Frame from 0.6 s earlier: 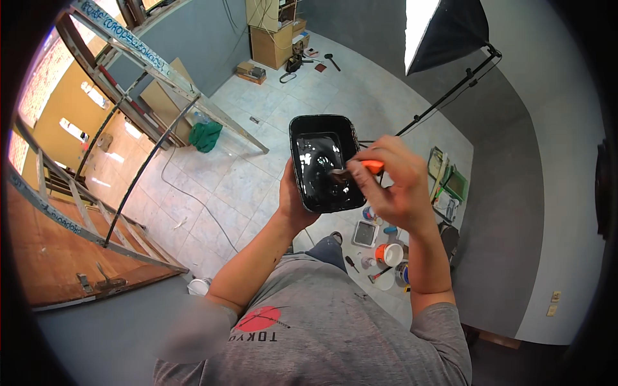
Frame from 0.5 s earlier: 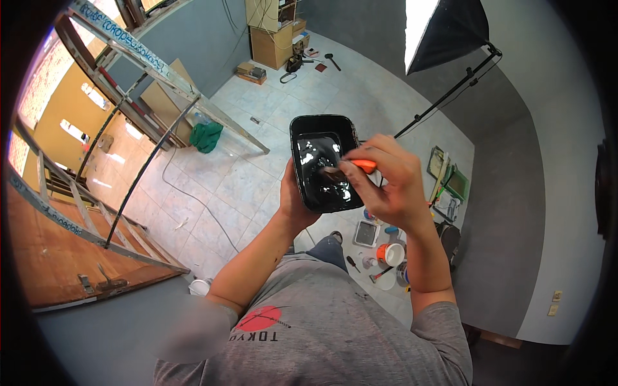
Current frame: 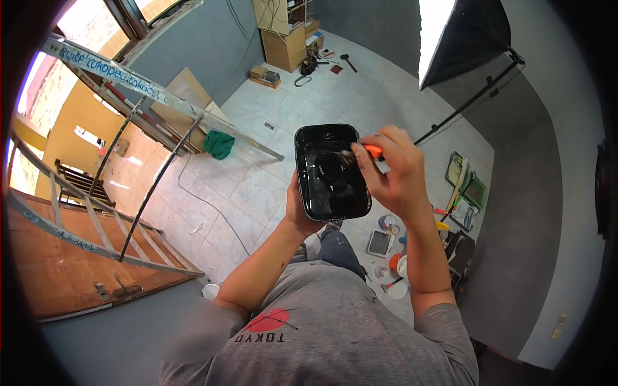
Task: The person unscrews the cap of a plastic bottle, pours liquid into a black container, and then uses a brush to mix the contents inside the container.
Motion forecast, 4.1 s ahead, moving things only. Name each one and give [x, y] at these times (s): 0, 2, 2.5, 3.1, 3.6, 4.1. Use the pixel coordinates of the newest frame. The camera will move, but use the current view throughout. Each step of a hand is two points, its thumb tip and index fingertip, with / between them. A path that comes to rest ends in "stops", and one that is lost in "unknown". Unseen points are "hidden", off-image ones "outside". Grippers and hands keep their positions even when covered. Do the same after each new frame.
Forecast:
black rectangular plastic container: [332, 172] [221, 40] [214, 25] [210, 25] [208, 23] [215, 23]
orange-handled paintbrush: [365, 152] [213, 10] [218, 2] [207, 1] [213, 2] outside
left hand: [296, 164]/[334, 156] [202, 48]/[217, 33] [198, 33]/[209, 21] [196, 32]/[203, 22] [194, 32]/[204, 19] [200, 30]/[211, 19]
right hand: [357, 155]/[365, 152] [211, 14]/[211, 9] [215, 5]/[218, 1] [205, 3]/[206, 1] [215, 3]/[214, 2] outside

